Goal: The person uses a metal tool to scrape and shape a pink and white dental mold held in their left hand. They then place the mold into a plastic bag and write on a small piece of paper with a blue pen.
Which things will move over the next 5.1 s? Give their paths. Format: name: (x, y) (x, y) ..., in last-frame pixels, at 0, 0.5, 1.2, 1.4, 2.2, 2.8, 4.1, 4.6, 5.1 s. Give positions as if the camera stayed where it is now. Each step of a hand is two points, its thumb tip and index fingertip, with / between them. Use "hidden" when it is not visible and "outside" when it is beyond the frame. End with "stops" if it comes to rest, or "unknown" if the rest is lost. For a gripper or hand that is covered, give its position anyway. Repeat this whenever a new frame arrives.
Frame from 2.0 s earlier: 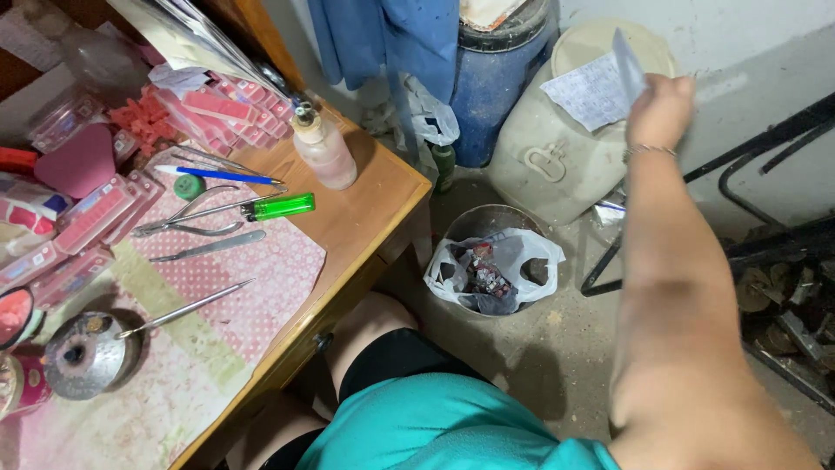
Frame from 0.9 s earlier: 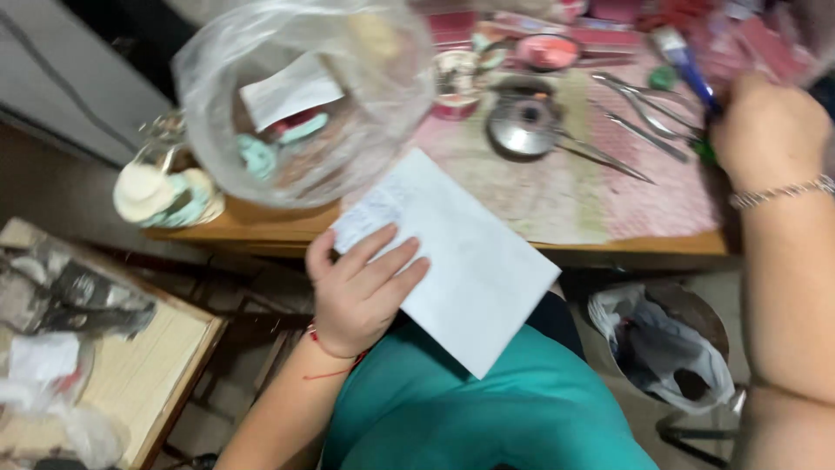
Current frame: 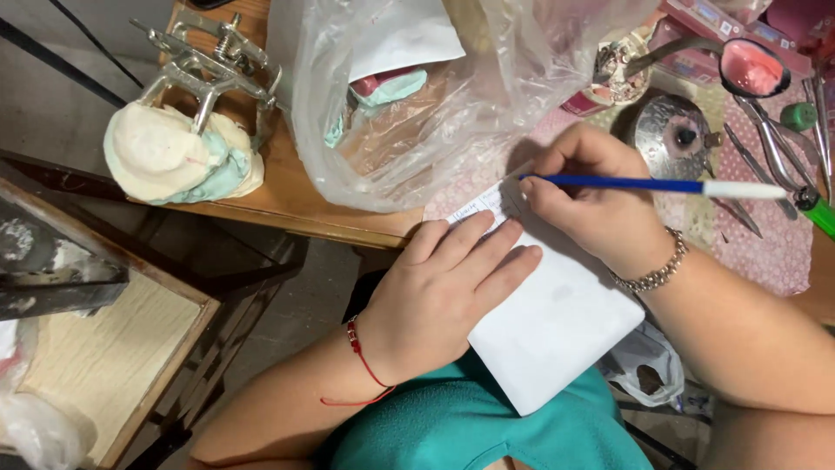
white folded sheet of paper: (538, 290) (521, 268) (517, 265) stops
blue pen with white cap: (652, 185) (628, 205) (633, 204) (633, 207) (631, 210) (627, 207) (635, 212) stops
left hand: (503, 280)/(533, 253) (495, 267)/(520, 242) (493, 262)/(515, 243) stops
right hand: (526, 180)/(550, 181) (509, 188)/(531, 198) (519, 179)/(544, 190) (520, 183)/(545, 193) (518, 189)/(536, 199) (511, 189)/(537, 196) (521, 191)/(541, 203) (524, 188)/(545, 201) (525, 185)/(545, 202)

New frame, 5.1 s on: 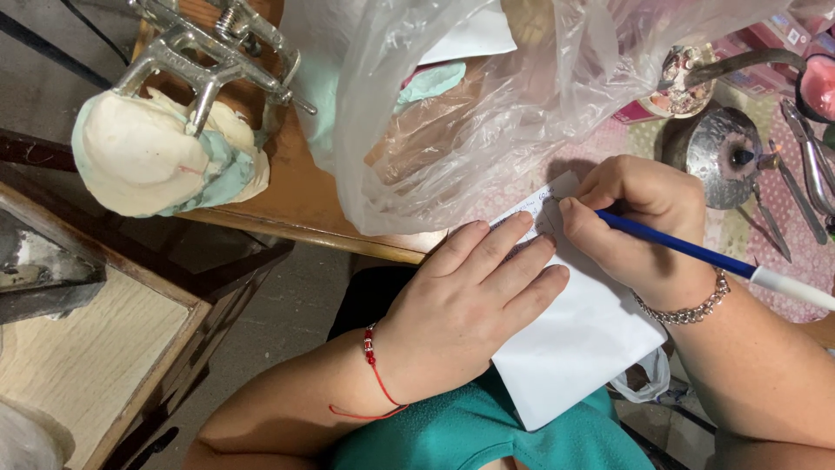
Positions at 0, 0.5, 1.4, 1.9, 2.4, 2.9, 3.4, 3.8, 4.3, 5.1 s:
blue pen with white cap: (699, 253) (711, 246) (692, 268) (696, 270) (694, 268) (693, 268) (699, 276) stops
right hand: (567, 202)/(589, 224) (574, 193)/(602, 215) (571, 225)/(586, 237) (575, 226)/(589, 242) (574, 219)/(591, 234) (573, 217)/(591, 232) (576, 227)/(592, 244) stops

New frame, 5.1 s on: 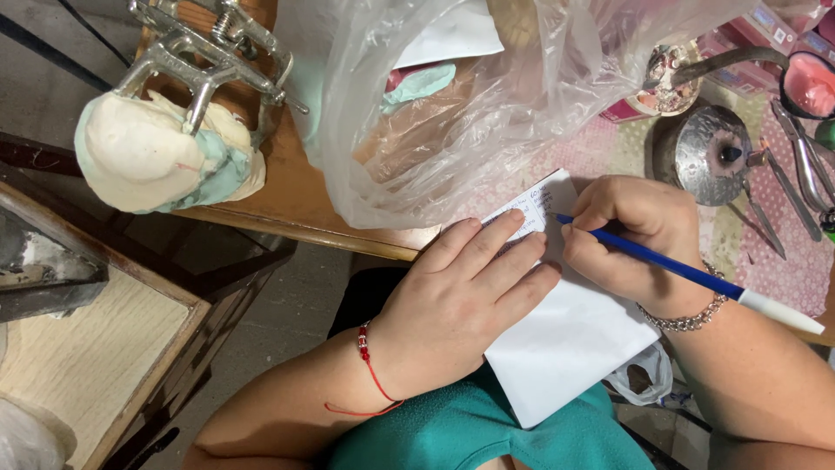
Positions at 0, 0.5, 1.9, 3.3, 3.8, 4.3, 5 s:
blue pen with white cap: (689, 273) (689, 272) (705, 261) (699, 271) (701, 272) (696, 276) (692, 220)
right hand: (563, 225)/(586, 245) (567, 224)/(590, 242) (573, 234)/(580, 231) (576, 225)/(586, 239) (577, 228)/(587, 244) (566, 235)/(581, 254) (579, 194)/(573, 187)

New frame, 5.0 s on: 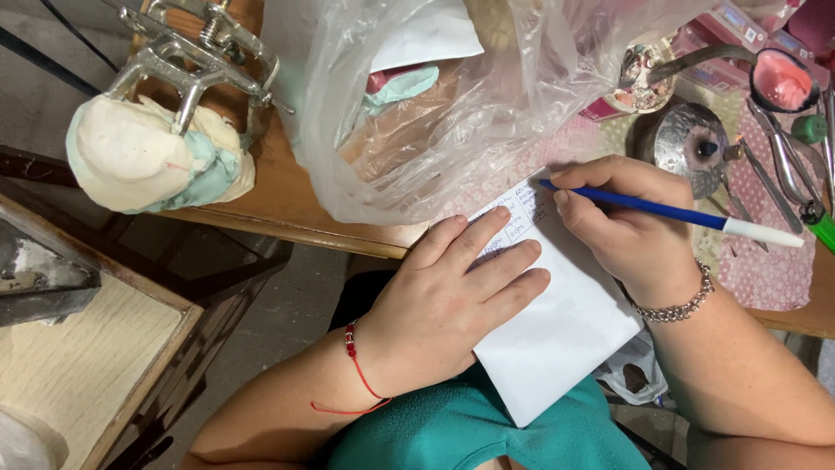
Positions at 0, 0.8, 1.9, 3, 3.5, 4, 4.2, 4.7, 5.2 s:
white folded sheet of paper: (538, 295) (537, 294) (566, 315) (785, 436) outside outside outside hidden hidden
blue pen with white cap: (672, 213) (676, 215) (807, 338) (829, 142) stops
left hand: (506, 294)/(543, 279) (504, 295)/(541, 278) (479, 302)/(545, 301) (654, 389)/(653, 405) unknown
right hand: (563, 190)/(557, 184) (568, 189)/(562, 186) (714, 265)/(696, 244) outside/(828, 463) outside (806, 359)/outside (701, 373)/(705, 361) outside/(696, 426) outside

